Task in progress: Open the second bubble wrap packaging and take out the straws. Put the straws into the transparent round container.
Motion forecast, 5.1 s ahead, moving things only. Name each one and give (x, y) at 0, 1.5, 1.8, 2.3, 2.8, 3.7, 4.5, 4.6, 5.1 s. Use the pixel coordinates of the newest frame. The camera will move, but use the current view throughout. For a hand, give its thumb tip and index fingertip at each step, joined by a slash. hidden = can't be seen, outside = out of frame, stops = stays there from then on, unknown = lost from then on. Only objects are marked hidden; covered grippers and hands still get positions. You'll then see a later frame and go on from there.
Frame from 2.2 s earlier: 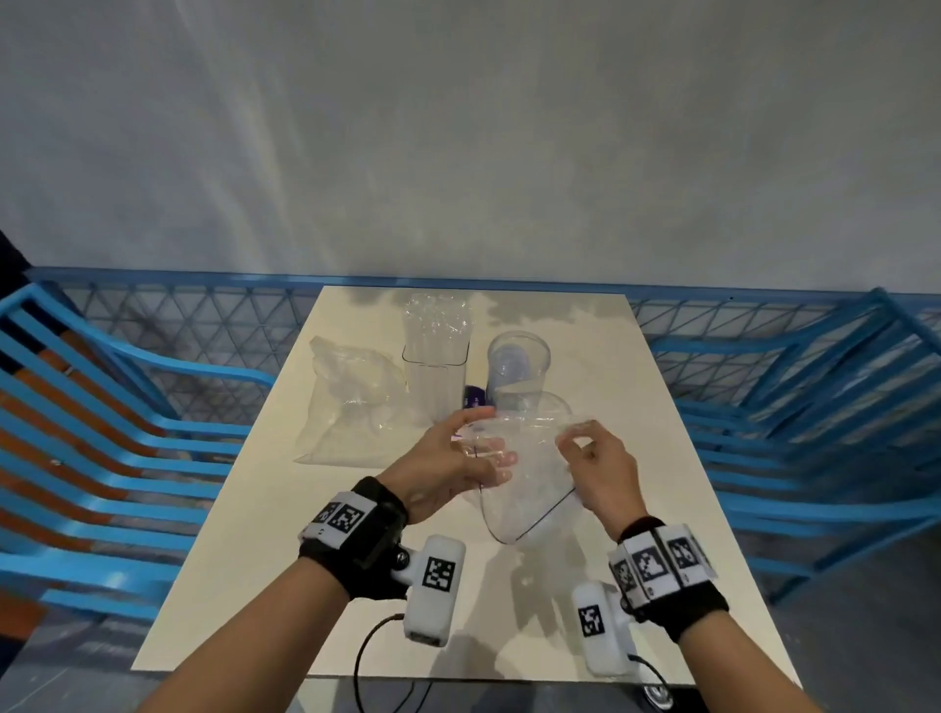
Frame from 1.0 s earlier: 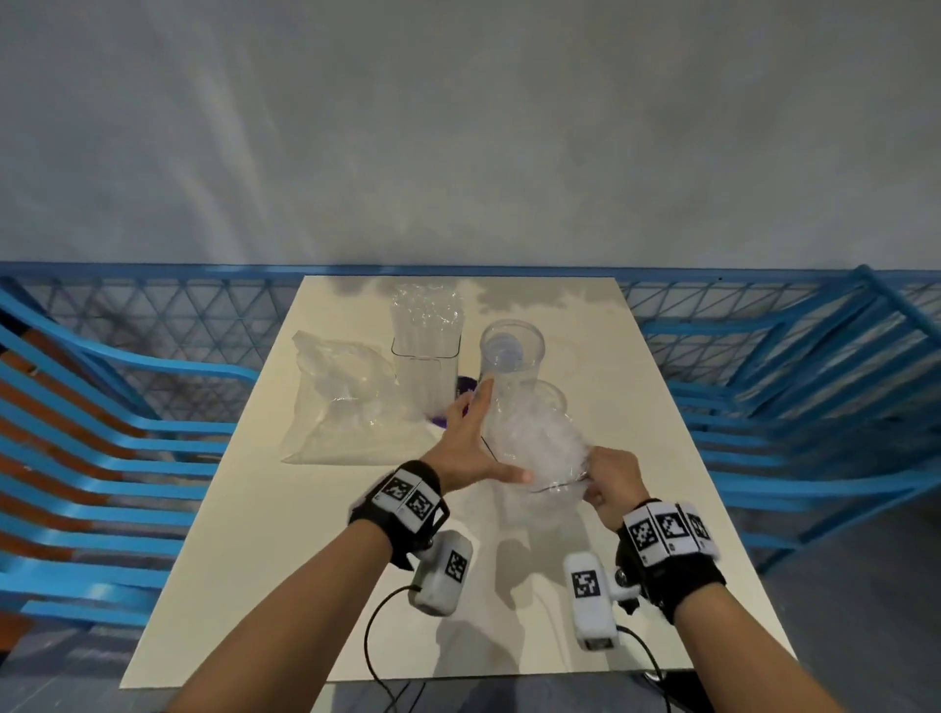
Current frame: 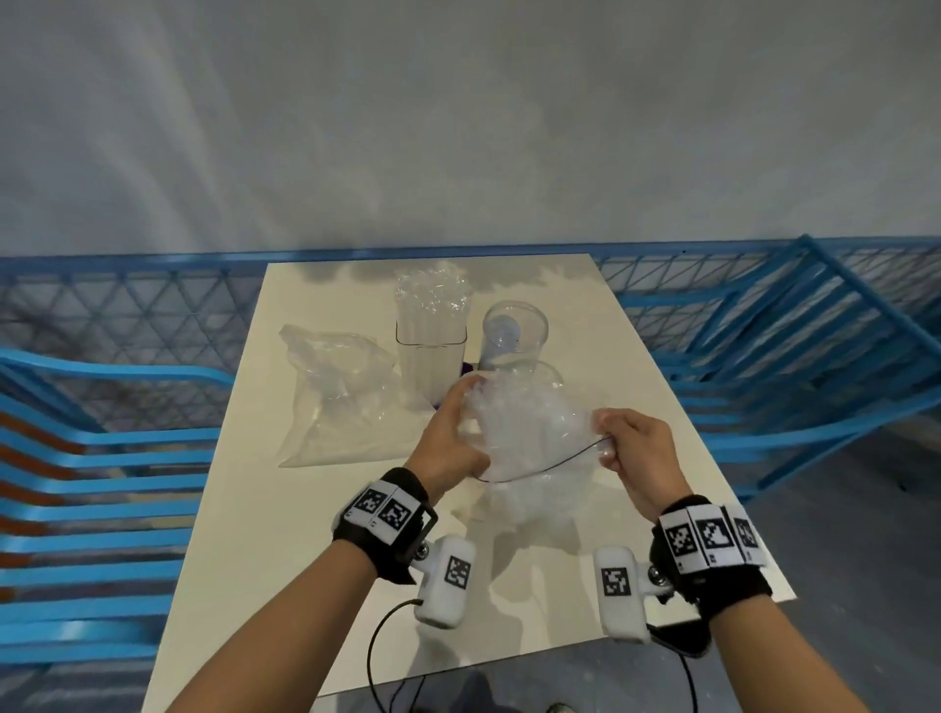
clear plastic zip bag with dark seal line: (535, 468) (571, 442) (548, 432) (533, 424) (520, 426) (514, 432) stops
bundle of white wrapped straws: (529, 434) (565, 376) (614, 340) (598, 305) (572, 308) (621, 179) (547, 302) stops
left hand: (483, 465)/(493, 381) (542, 427)/(515, 396) (531, 416)/(493, 384) (513, 411)/(482, 379) (502, 415)/(476, 386) (479, 419)/(456, 393) (482, 424)/(469, 397) (483, 426)/(471, 397) (483, 425)/(459, 399)
right hand: (602, 421)/(588, 421) (591, 356)/(592, 374) (591, 296)/(582, 306) (567, 258)/(577, 250) (548, 282)/(546, 282) (615, 143)/(621, 136) (535, 262)/(541, 277) (507, 306)/(526, 314) (533, 389)/(523, 355)

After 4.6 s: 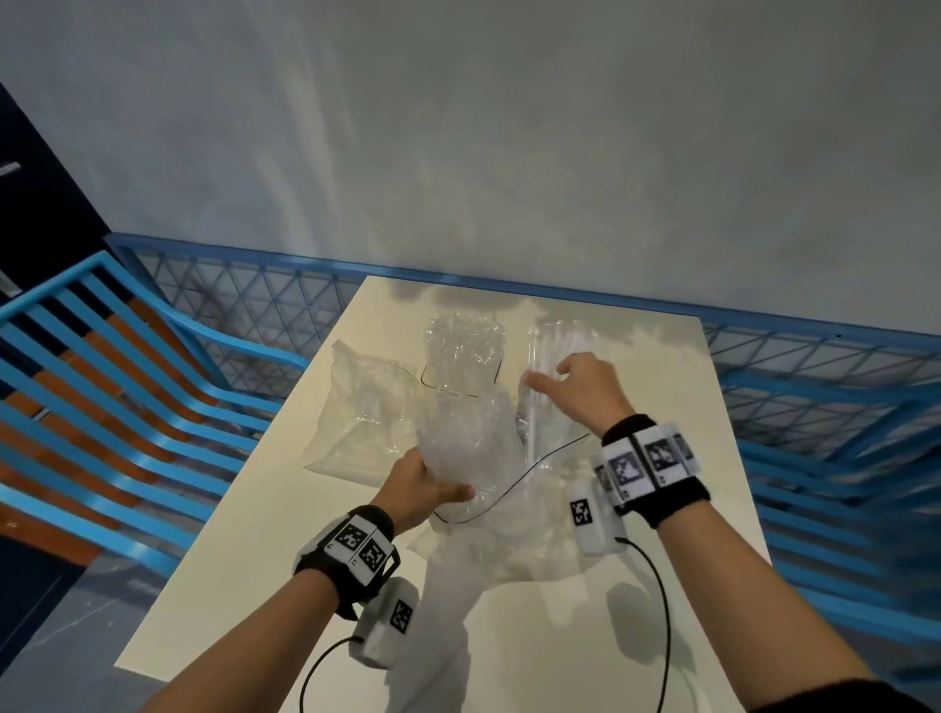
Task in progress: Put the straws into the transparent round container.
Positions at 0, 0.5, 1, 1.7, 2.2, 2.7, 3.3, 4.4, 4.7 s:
clear plastic zip bag with dark seal line: (507, 517) (500, 519) (514, 514) (540, 513) (523, 516) (522, 511) (517, 523) (534, 521) (522, 525)
bundle of white wrapped straws: (553, 385) (553, 385) (548, 412) (699, 242) (558, 385) (562, 375) (525, 433) (671, 238) (582, 347)
left hand: (473, 495)/(468, 460) (475, 493)/(463, 456) (492, 489)/(480, 448) (495, 487)/(485, 428) (487, 491)/(478, 430) (484, 484)/(475, 431) (488, 496)/(487, 445) (479, 490)/(475, 433) (472, 492)/(467, 439)
right hand: (527, 372)/(555, 384) (528, 474)/(538, 430) (557, 367)/(578, 350) (734, 142)/(746, 133) (555, 357)/(562, 348) (578, 350)/(580, 337) (511, 438)/(526, 430) (713, 137)/(713, 144) (582, 288)/(592, 294)

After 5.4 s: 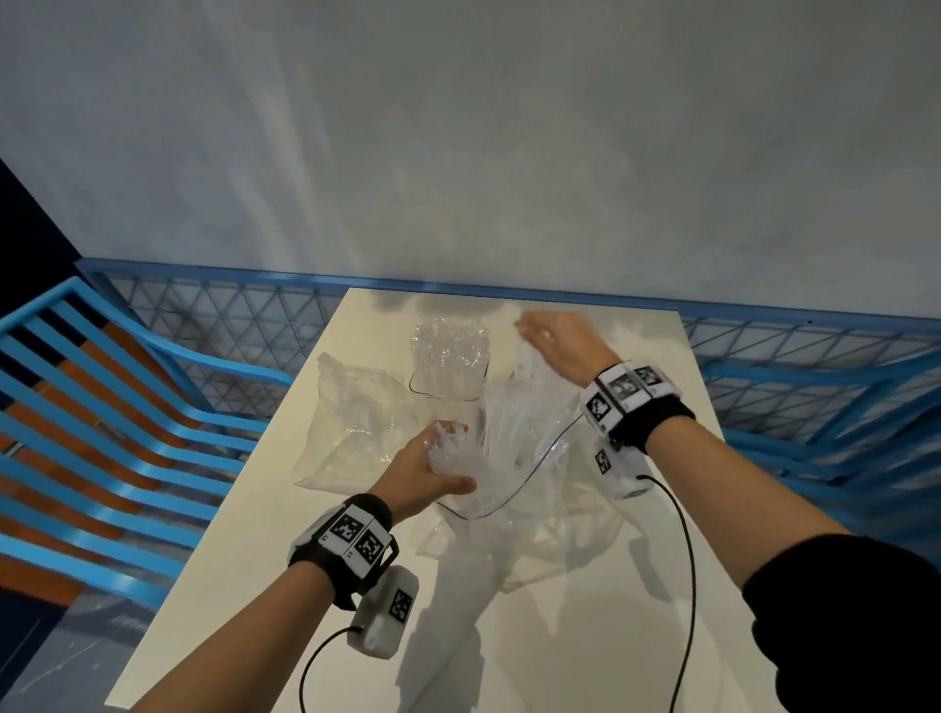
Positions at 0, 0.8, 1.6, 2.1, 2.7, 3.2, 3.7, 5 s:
clear plastic zip bag with dark seal line: (526, 522) (517, 510) (525, 516) (523, 515) (523, 518) (505, 529) (503, 517) (502, 521)
bundle of white wrapped straws: (541, 390) (531, 409) (582, 354) (557, 352) (554, 385) (554, 385) (506, 444) (593, 338)
left hand: (475, 485)/(468, 432) (471, 485)/(478, 432) (476, 481)/(477, 431) (474, 481)/(472, 432) (472, 478)/(472, 429) (471, 503)/(462, 456) (464, 496)/(491, 461) (421, 482)/(435, 428)
right hand: (522, 330)/(517, 326) (525, 435)/(549, 404) (594, 274)/(583, 289) (544, 280)/(549, 281) (537, 347)/(525, 331) (514, 502)/(537, 455) (475, 482)/(485, 433) (594, 286)/(598, 282)

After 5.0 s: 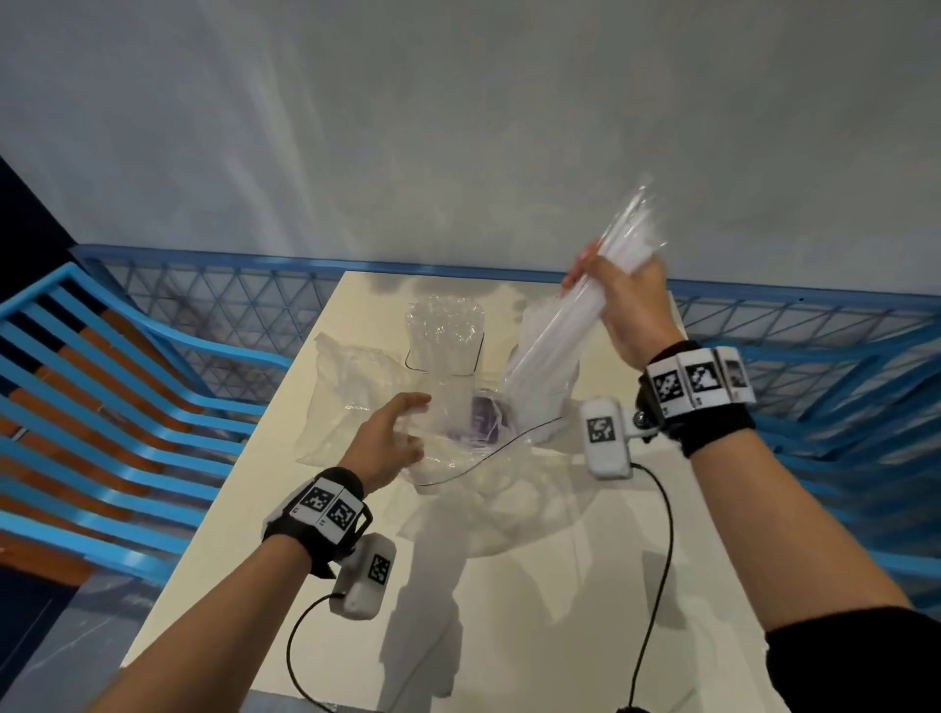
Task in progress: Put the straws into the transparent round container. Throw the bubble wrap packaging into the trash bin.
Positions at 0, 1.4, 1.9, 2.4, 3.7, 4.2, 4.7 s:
clear plastic zip bag with dark seal line: (497, 492) (521, 524) (521, 524) (521, 524) (521, 524) (521, 524) (410, 509)
bundle of white wrapped straws: (581, 309) hidden hidden hidden hidden (555, 353) (555, 353)

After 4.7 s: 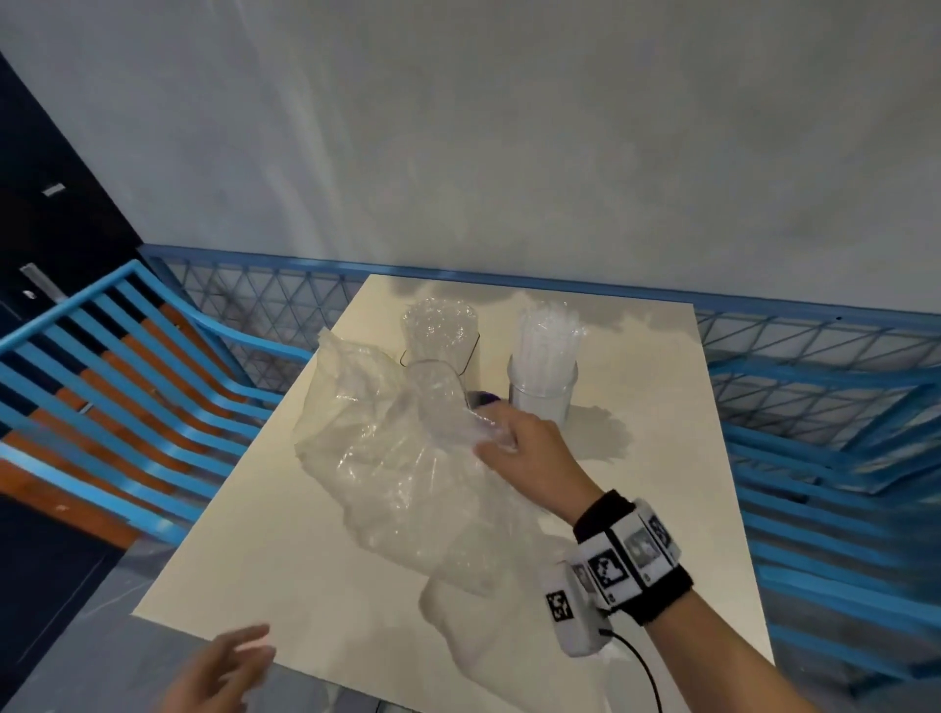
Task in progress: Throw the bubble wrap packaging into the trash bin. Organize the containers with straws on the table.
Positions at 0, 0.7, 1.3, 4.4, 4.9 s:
clear plastic zip bag with dark seal line: (384, 498) (215, 458) (202, 383) hidden outside
empty clear plastic bag: (346, 394) (346, 394) (258, 397) hidden outside

